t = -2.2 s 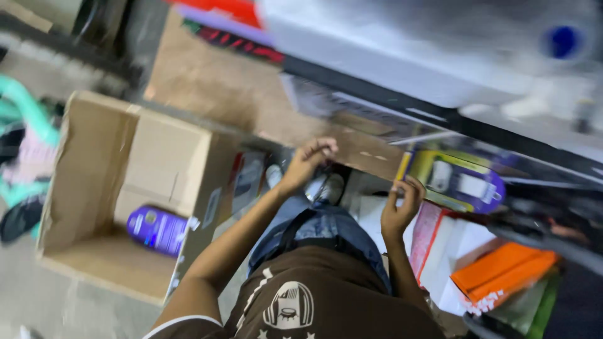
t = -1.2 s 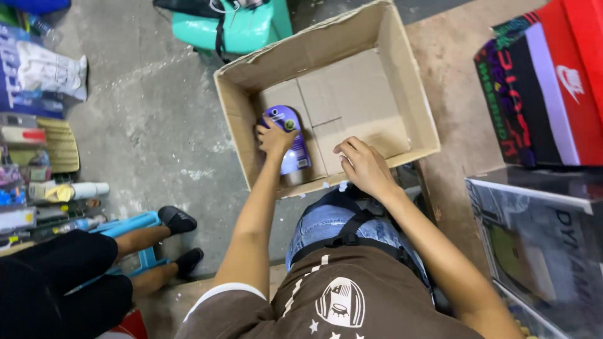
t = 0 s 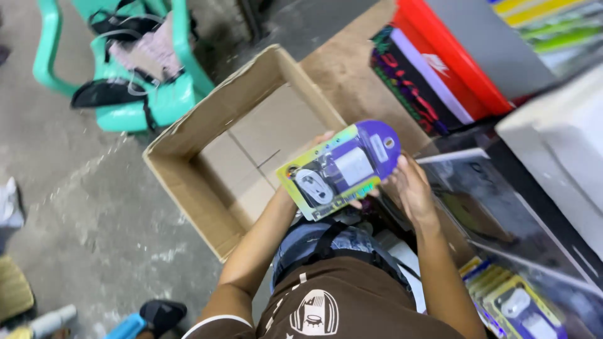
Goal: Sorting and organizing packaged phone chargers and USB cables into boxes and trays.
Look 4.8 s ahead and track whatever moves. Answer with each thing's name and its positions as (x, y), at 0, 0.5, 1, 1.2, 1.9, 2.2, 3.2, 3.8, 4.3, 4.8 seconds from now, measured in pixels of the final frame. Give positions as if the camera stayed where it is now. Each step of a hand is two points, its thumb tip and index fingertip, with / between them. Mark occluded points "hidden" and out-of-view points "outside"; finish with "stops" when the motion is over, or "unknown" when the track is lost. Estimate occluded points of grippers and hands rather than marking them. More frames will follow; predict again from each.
purple and yellow charger pack: (341, 169) (493, 214) (590, 299) outside outside outside outside outside stops
left hand: (331, 132)/(374, 154) (452, 155)/(476, 191) (525, 232)/(524, 244) (554, 248)/(549, 252) (559, 236)/(553, 237) (548, 226)/(552, 243) (514, 213)/(516, 228) (451, 148)/(465, 154) outside outside
right hand: (402, 159)/(389, 154) (517, 228)/(520, 219) (587, 319)/(592, 316) (594, 325)/outside outside (563, 312)/(553, 276) (549, 285)/(538, 256) (437, 224)/(428, 219) (463, 182)/(457, 176) (479, 177)/(474, 172)

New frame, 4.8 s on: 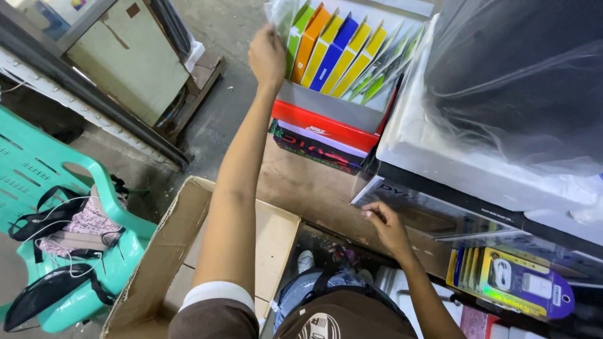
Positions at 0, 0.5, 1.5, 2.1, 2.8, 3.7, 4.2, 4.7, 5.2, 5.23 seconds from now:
white item in clear plastic packet: (282, 14) (340, 129) (358, 235) (353, 235) (375, 243) stops
green earphone box: (297, 36) (297, 36) (297, 36) (297, 36) (297, 36) (231, 41) (322, 212) (401, 252) (424, 262) (423, 261)
left hand: (274, 33)/(273, 30) (319, 103)/(320, 86) (344, 257)/(339, 239) (339, 252)/(335, 245) (288, 98)/(289, 94) (224, 46)/(222, 29) (306, 219)/(305, 191) (371, 279)/(380, 259) (391, 285)/(387, 278) (392, 283)/(388, 276)
right hand: (368, 213)/(364, 211) (397, 216)/(392, 211) (356, 260)/(364, 253) (354, 254)/(355, 252) (372, 230)/(372, 227) (323, 176)/(319, 174) (372, 226)/(338, 222) (393, 260)/(392, 254) (402, 276)/(419, 271) (401, 277)/(417, 273)

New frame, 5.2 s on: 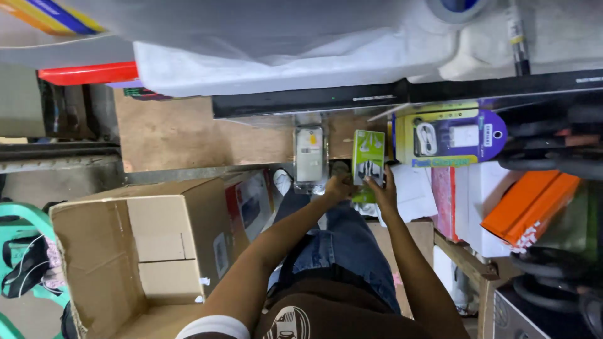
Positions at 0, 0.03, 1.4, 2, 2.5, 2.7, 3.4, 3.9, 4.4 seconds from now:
green earphone box: (368, 163) (368, 162) (358, 156) (358, 156) (358, 156) (358, 156) (358, 156) (358, 156) hidden
orange earphone box: outside outside outside outside outside outside (310, 169) (368, 152) (370, 133)
left hand: (362, 189)/(358, 183) (362, 187)/(358, 181) (302, 159)/(308, 150) outside outside outside (289, 191)/(285, 164) (363, 176)/(361, 169) (366, 166)/(356, 151)
right hand: (366, 178)/(382, 164) (366, 178)/(382, 166) (387, 173)/(393, 169) (224, 130)/(215, 122) (204, 132)/(195, 128) (201, 162)/(190, 156) (336, 160)/(328, 160) (378, 155)/(376, 152) (372, 164)/(383, 156)

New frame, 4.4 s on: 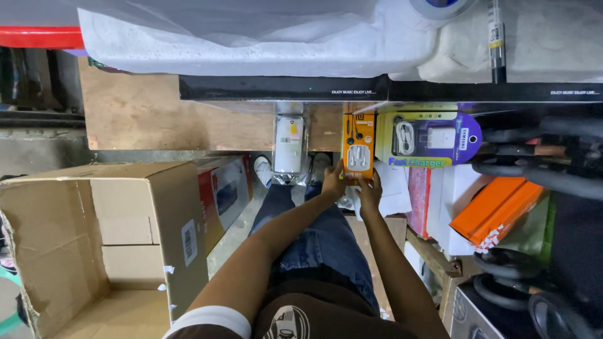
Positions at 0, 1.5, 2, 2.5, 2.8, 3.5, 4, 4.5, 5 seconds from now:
white item in clear plastic packet: (288, 145) (288, 145) (288, 145) (288, 145) (288, 145) (288, 145) (288, 145) (288, 145) (293, 172)
orange earphone box: (358, 145) (281, 191) (281, 191) (281, 191) (281, 191) (281, 191) hidden hidden hidden
yellow earphone box: hidden outside outside (5, 165) (195, 154) (360, 158) (370, 151) (366, 148) (341, 203)
left hand: (352, 176)/(343, 159) outside outside (19, 189)/(63, 152) (227, 171)/(233, 144) (356, 166)/(355, 160) (362, 162)/(357, 150) (361, 163)/(363, 153) (235, 110)/(239, 111)
right hand: (358, 175)/(369, 167) (240, 144)/(236, 145) (171, 141)/(162, 130) (179, 126)/(170, 95) (243, 122)/(240, 98) (342, 189)/(371, 159) (349, 180)/(371, 157) (348, 177)/(362, 155) (298, 169)/(292, 158)

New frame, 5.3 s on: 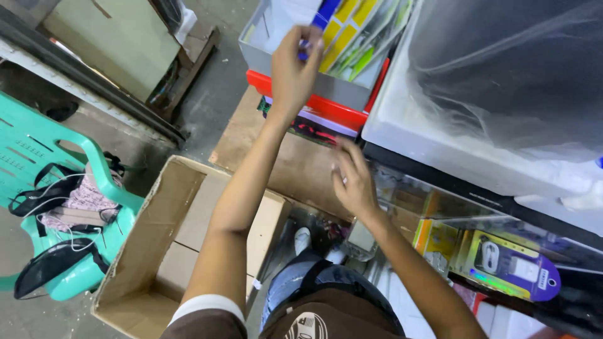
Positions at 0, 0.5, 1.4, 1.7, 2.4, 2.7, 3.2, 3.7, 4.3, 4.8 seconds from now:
blue earphone box: (322, 19) (316, 2) (340, 173) (376, 213) (413, 253) (421, 245) (426, 245) (434, 251) (446, 248) (446, 248)
yellow earphone box: (334, 30) (334, 30) (334, 30) (334, 30) (334, 30) (334, 30) (334, 30) (334, 30) (334, 30) (345, 7)
left hand: (320, 39)/(315, 38) outside/(307, 6) (269, 174)/(312, 172) (358, 231)/(362, 213) (393, 259)/(393, 251) (405, 255)/(397, 245) (404, 249)/(407, 232) (394, 235)/(395, 224) (327, 54)/(324, 41) outside/(341, 8)
right hand: (337, 170)/(333, 152) (331, 111)/(333, 83) (349, 178)/(374, 147) (379, 210)/(390, 187) (399, 267)/(418, 254) (396, 266)/(411, 255) (397, 265)/(414, 255) (401, 260)/(408, 245) (342, 181)/(339, 169) (335, 150)/(331, 140)

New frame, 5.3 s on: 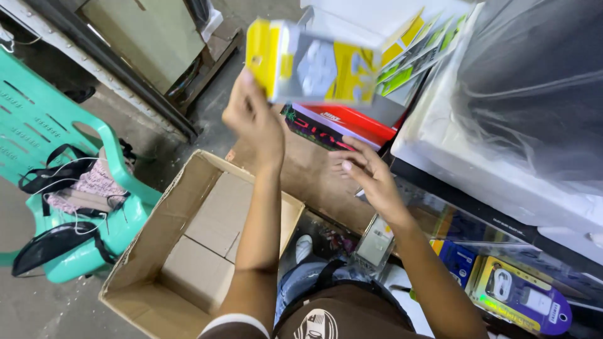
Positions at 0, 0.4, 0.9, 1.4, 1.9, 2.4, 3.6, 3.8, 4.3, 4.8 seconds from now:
yellow earphone box: (313, 68) (337, 206) (391, 246) (431, 257) (436, 252) (439, 252) (468, 247) stops
yellow earphone box: (400, 42) (400, 42) (400, 42) (400, 42) (400, 42) (400, 42) (398, 6) (394, 9) (342, 48) (337, 189)
left hand: (248, 76)/(264, 74) (263, 182)/(290, 181) (371, 245)/(382, 228) (410, 263)/(411, 249) (411, 259)/(408, 237) (414, 260)/(414, 243) (405, 2)/outside (389, 8)/(387, 0) (299, 58)/(298, 36) (272, 203)/(299, 189)
right hand: (347, 165)/(344, 142) (374, 220)/(368, 193) (416, 248)/(406, 246) (414, 277)/(437, 269) (414, 281)/(430, 270) (409, 281)/(431, 271) (368, 129)/(363, 120) (366, 115)/(366, 98) (354, 127)/(350, 111) (351, 176)/(359, 152)

